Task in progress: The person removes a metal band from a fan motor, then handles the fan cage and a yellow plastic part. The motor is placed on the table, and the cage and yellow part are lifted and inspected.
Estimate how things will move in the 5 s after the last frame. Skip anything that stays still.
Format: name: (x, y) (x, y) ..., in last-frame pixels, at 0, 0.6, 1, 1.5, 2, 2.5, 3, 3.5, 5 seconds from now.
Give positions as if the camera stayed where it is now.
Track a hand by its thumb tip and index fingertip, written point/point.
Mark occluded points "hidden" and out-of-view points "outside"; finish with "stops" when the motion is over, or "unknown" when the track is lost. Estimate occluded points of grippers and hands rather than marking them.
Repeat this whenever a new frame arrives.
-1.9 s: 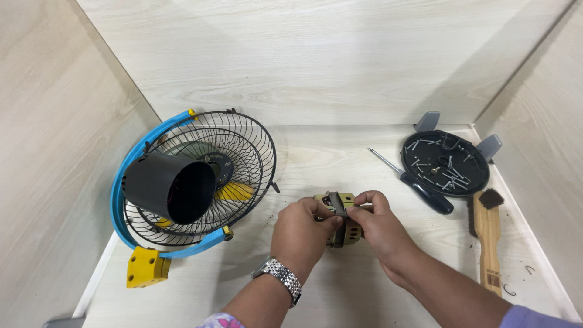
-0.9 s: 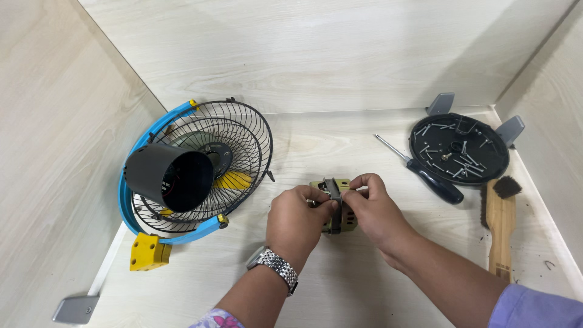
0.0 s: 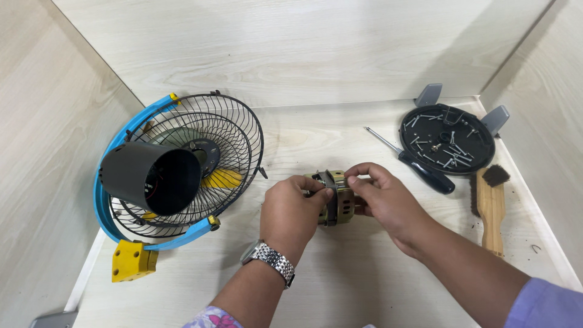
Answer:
brass-colored metal fan motor: (332, 197) (329, 197) (331, 197) (329, 196) (329, 196) (329, 197) (328, 196) (329, 196) (323, 175)
left hand: (329, 192)/(320, 194) (329, 193)/(322, 196) (331, 192)/(321, 194) (329, 191)/(321, 191) (330, 193)/(320, 194) (328, 197)/(320, 197) (328, 196)/(321, 197) (330, 198)/(321, 199) (318, 197)/(304, 163)
right hand: (350, 177)/(342, 180) (340, 191)/(343, 186) (345, 191)/(345, 188) (342, 190)/(344, 188) (342, 194)/(345, 189) (342, 194)/(343, 189) (339, 185)/(334, 176) (341, 186)/(335, 180) (352, 180)/(344, 155)

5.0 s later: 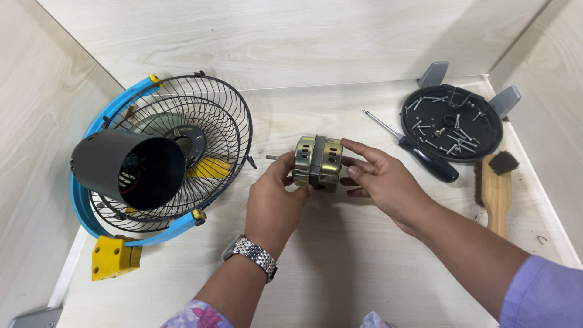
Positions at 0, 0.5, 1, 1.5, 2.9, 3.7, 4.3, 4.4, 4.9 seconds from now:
brass-colored metal fan motor: (318, 163) (320, 160) (315, 158) (321, 161) (331, 173) (334, 167) stops
long silver screw: hidden hidden hidden hidden hidden hidden (466, 142) (466, 142) (445, 117)
left hand: (313, 186)/(298, 150) (318, 187)/(294, 159) (321, 174)/(304, 172) (320, 153)/(297, 178) (316, 158)/(312, 176) (328, 163)/(312, 165) (324, 170)/(302, 159) (323, 172)/(302, 160) (322, 179)/(305, 167)
right hand: (349, 168)/(341, 141) (346, 181)/(356, 149) (344, 188)/(337, 158) (343, 170)/(339, 147) (340, 157)/(350, 177) (348, 157)/(347, 171) (476, 134)/(471, 131) (477, 140)/(475, 137) (453, 126)/(455, 119)

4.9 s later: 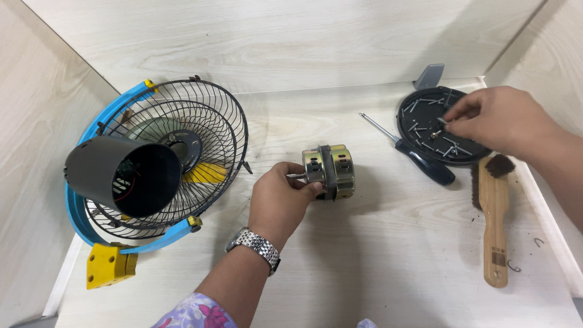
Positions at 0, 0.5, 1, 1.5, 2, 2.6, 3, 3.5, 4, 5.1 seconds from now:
long silver screw: (443, 122) (340, 187) (343, 184) (345, 185) (344, 178) (342, 183) (334, 189) hidden hidden hidden
left hand: (319, 186)/(302, 174) (322, 189)/(303, 179) (322, 192)/(303, 183) (320, 192)/(302, 181) (332, 192)/(301, 173) (329, 200)/(308, 207) (335, 203)/(332, 197) (313, 183)/(312, 183) (317, 183)/(311, 189) (322, 186)/(317, 171)
right hand: (451, 131)/(453, 124) (348, 191)/(344, 184) (351, 185)/(349, 179) (353, 184)/(351, 180) (349, 182)/(352, 177) (352, 182)/(354, 184) (344, 188)/(337, 194) (360, 174)/(357, 164) (351, 181)/(349, 170) (347, 192)/(346, 169)

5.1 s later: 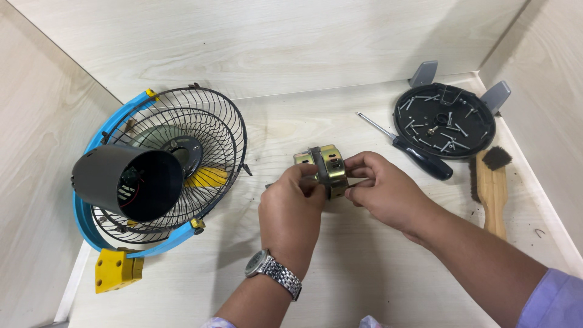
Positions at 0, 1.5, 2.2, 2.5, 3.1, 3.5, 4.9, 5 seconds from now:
left hand: (319, 187)/(314, 172) (318, 196)/(330, 174) (318, 196)/(329, 174) (320, 193)/(329, 173) stops
right hand: (345, 191)/(343, 169) (475, 109)/(471, 102) (465, 113)/(472, 117) (419, 114)/(418, 121) (339, 185)/(339, 193) stops

